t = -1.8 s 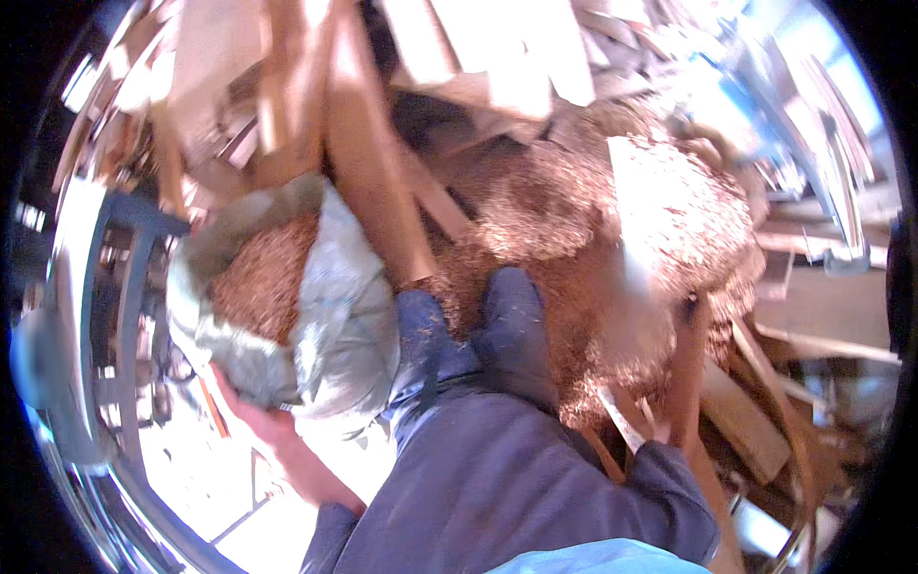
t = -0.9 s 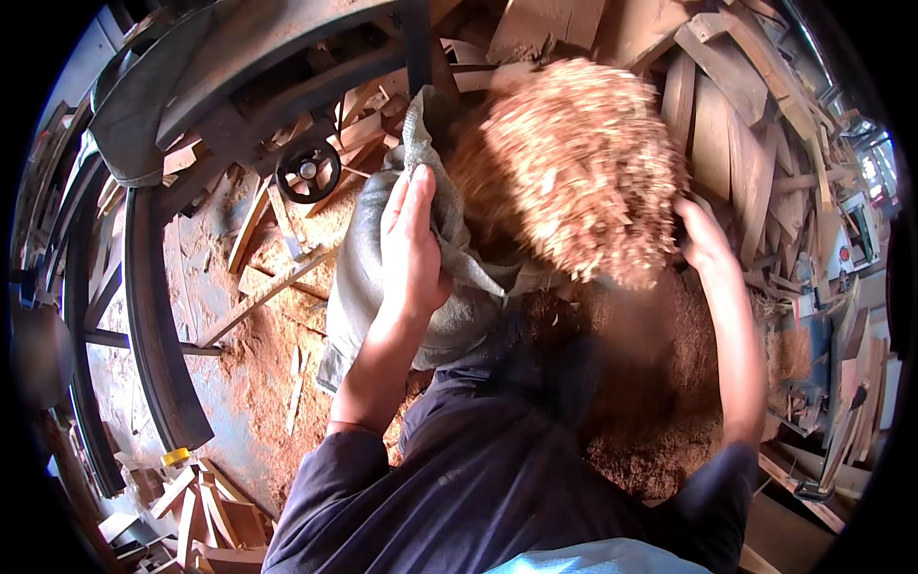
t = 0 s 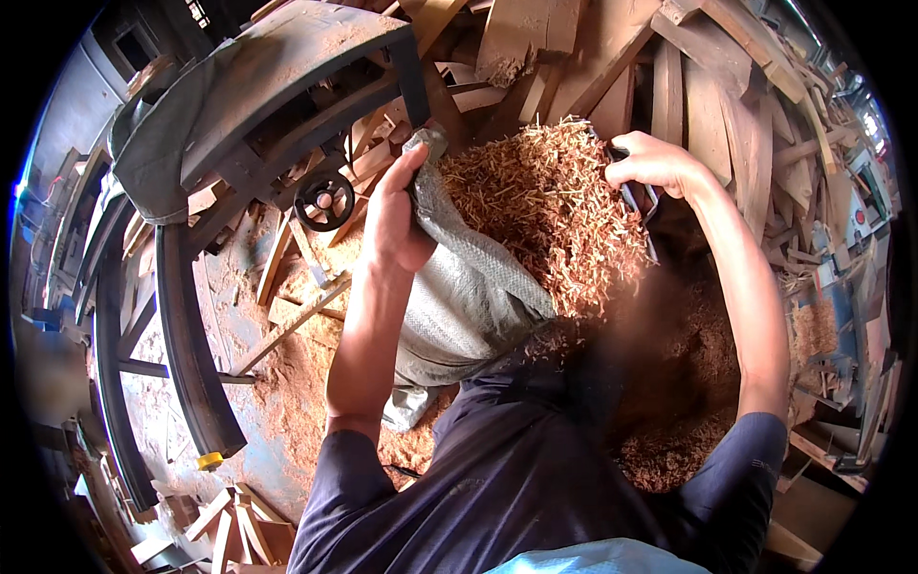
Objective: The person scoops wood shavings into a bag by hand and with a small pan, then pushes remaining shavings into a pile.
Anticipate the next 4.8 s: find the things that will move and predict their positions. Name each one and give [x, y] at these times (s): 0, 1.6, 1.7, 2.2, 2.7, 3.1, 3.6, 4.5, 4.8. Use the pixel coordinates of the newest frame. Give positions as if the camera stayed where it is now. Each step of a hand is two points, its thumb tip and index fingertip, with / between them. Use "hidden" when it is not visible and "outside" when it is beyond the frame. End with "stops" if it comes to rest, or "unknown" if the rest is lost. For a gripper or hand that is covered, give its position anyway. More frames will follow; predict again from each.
pale green woven sack: [459, 280] [416, 263] [439, 262] [433, 273] [421, 264] [427, 242] [453, 247] [447, 268] [450, 266]
metal scoop pan: [581, 208] [447, 163] [446, 179] [455, 196] [455, 196] [455, 196] [455, 196] [415, 133] [438, 118]
left hand: [417, 146]/[436, 140] [256, 124]/[245, 162] [286, 105]/[279, 134] [286, 150]/[300, 174] [422, 234]/[392, 288] [265, 163]/[284, 184] [391, 239]/[395, 228] [361, 230]/[372, 245] [366, 233]/[383, 260]
right hand: [620, 182]/[614, 174] [445, 114]/[445, 102] [417, 133]/[413, 126] [477, 120]/[468, 129] [516, 208]/[524, 209] [542, 155]/[534, 158] [574, 191]/[574, 190] [461, 143]/[456, 113] [491, 122]/[464, 78]

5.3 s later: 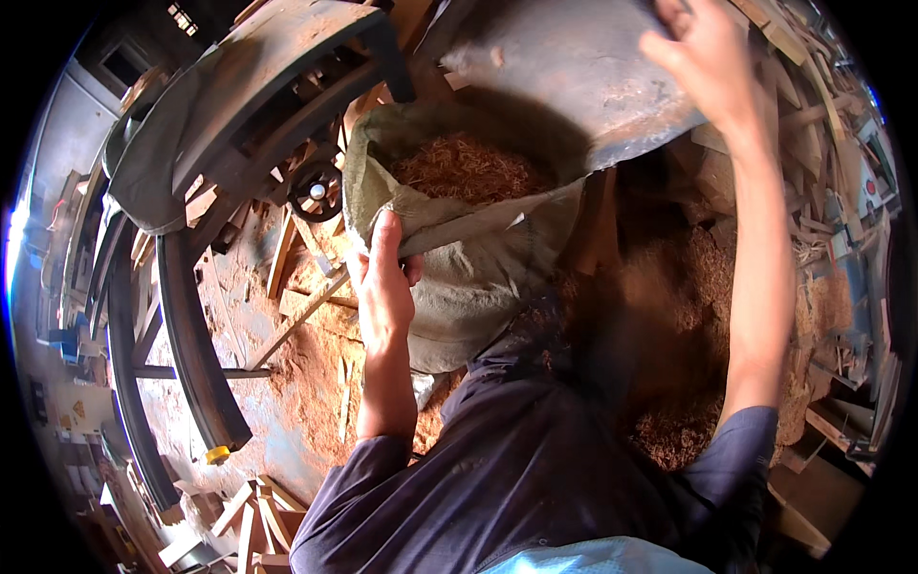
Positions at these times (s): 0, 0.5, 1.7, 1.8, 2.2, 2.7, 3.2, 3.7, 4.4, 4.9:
pale green woven sack: [466, 237] [477, 232] [468, 215] stops
metal scoop pan: [574, 72] [747, 310] [634, 413] [638, 443] [631, 424] [646, 378] [680, 366] [632, 392] [696, 371] [699, 374]
left hand: [383, 212]/[397, 233] [399, 238]/[429, 257] [599, 260]/[586, 285] [608, 278]/[593, 299] [618, 285]/[598, 304] [616, 289]/[595, 305] [622, 289]/[602, 306] [624, 303]/[599, 321] stops
right hand: [660, 38]/outside [746, 387]/[748, 379] [637, 447]/[626, 456] [632, 478]/[632, 490] [623, 460]/[621, 463] [635, 394]/[630, 397] [678, 387]/[677, 391] [620, 407]/[615, 409] [686, 378]/[681, 379] [683, 389]/[680, 387]

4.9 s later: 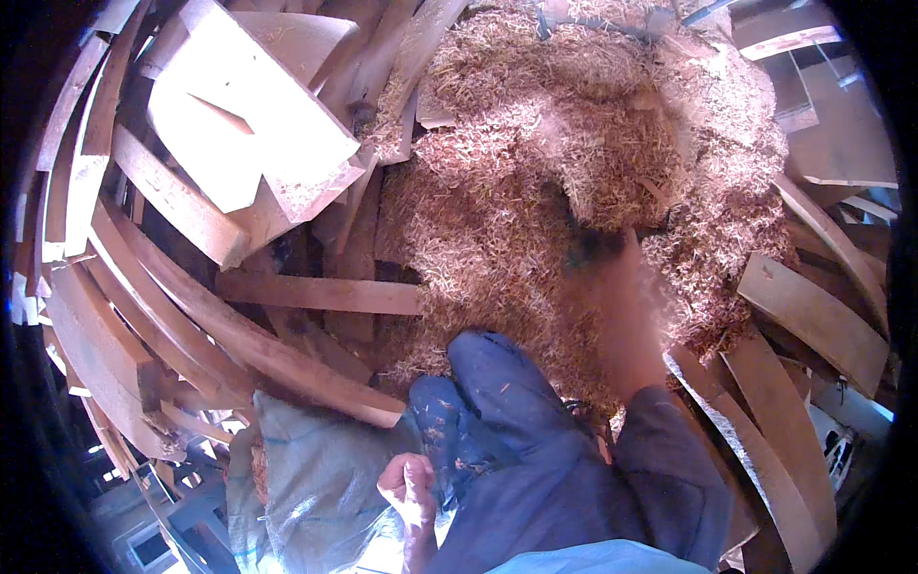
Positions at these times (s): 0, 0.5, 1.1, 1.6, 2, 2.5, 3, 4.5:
pale green woven sack: [308, 481] [308, 481] [308, 481] [308, 481] [308, 481] [308, 481] [327, 488] [322, 566]
metal scoop pan: [614, 179] [583, 154] [624, 131] [633, 129] [645, 163] [655, 173] [621, 181] [236, 547]
left hand: [411, 459]/[426, 475] [405, 475]/[422, 487] [397, 523]/[413, 530] [342, 545]/[335, 542] outside/[236, 561] [263, 524]/[254, 513] [276, 533]/[277, 530] outside
right hand: [621, 224]/[617, 220] [611, 197]/[606, 191] [640, 206]/[636, 201] [693, 207]/[674, 206] [709, 252]/[690, 237] [713, 272]/[699, 257] [723, 308]/[708, 288] [227, 546]/[209, 505]

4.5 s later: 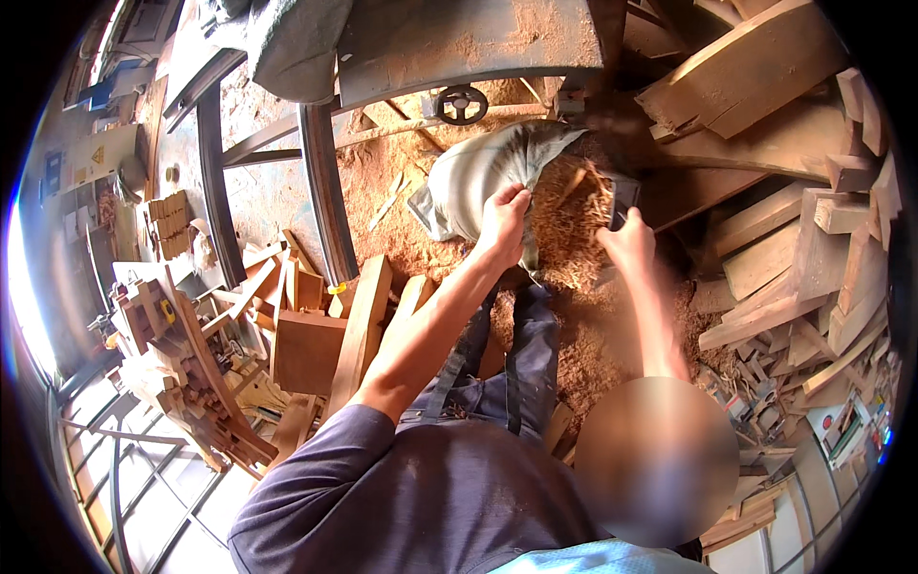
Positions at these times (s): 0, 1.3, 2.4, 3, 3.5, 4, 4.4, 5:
pale green woven sack: [495, 179] [509, 213] [453, 274] [456, 271] [515, 234] [544, 217] [542, 247] [519, 236]
metal scoop pan: [591, 212] [566, 229] [509, 324] hidden hidden hidden hidden hidden
left hand: [529, 192]/[530, 185] [446, 239]/[452, 244] [248, 321]/[240, 328] [219, 306]/[210, 317] [364, 273]/[368, 283] [402, 260]/[419, 269] [410, 361]/[420, 374] [391, 306]/[406, 313]
right hand: [607, 233]/[625, 223] [611, 202]/[600, 206] [739, 309]/[721, 333] [793, 246]/[785, 270] [658, 252]/[653, 261] [617, 220]/[615, 207] [600, 194]/[602, 191] [565, 173]/[573, 162]

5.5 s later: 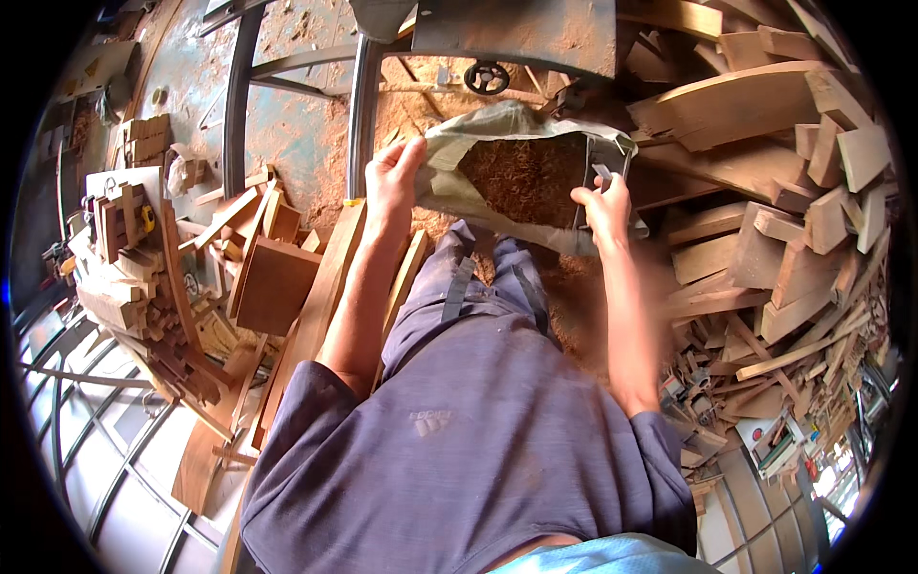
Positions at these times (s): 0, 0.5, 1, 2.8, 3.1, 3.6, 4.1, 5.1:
pale green woven sack: [516, 172] [510, 185] [514, 185] [517, 169] [528, 179] [531, 173] [492, 182] [507, 189]
metal scoop pan: [581, 184] [589, 201] [615, 231] [583, 29] stops
left hand: [420, 142]/[430, 148] [445, 142]/[456, 144] [419, 128]/[430, 135] [450, 157]/[457, 164] [452, 117]/[470, 119] [480, 161]/[491, 167] [471, 142]/[470, 144] [489, 187]/[495, 199]
right hand: [578, 193]/[596, 186] [605, 198]/[621, 187] [659, 218]/[670, 216] [559, 194]/[563, 177] [577, 267]/[566, 265] [510, 142]/[519, 135] [582, 205]/[585, 201] [606, 228]/[642, 205]

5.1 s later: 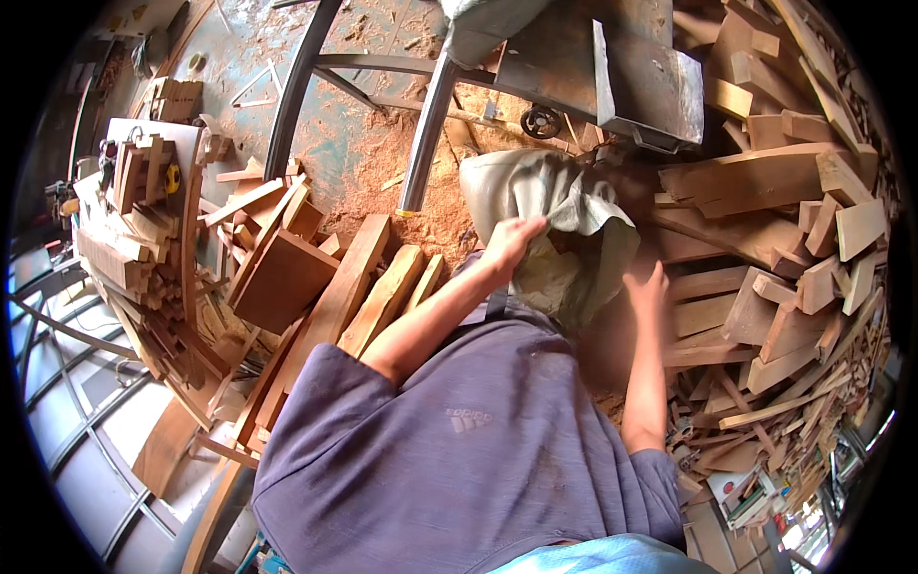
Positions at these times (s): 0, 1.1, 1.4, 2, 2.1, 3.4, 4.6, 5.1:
pale green woven sack: [559, 230] [538, 247] [523, 242] [544, 211] [541, 212] [536, 212] [551, 202] [559, 199]
left hand: [544, 225]/[546, 236] [427, 231]/[437, 241] [371, 215]/[383, 236] [450, 162]/[457, 173] [455, 163]/[456, 171] [485, 100]/[497, 110] [474, 240]/[476, 215] [477, 259]/[479, 240]
right hand: [628, 278]/[661, 262] [643, 241]/[632, 221] [660, 223]/[654, 199] [646, 191]/[659, 179] [649, 198]/[671, 182] [565, 315]/[559, 304] [641, 176]/[663, 171] [673, 123]/[668, 135]

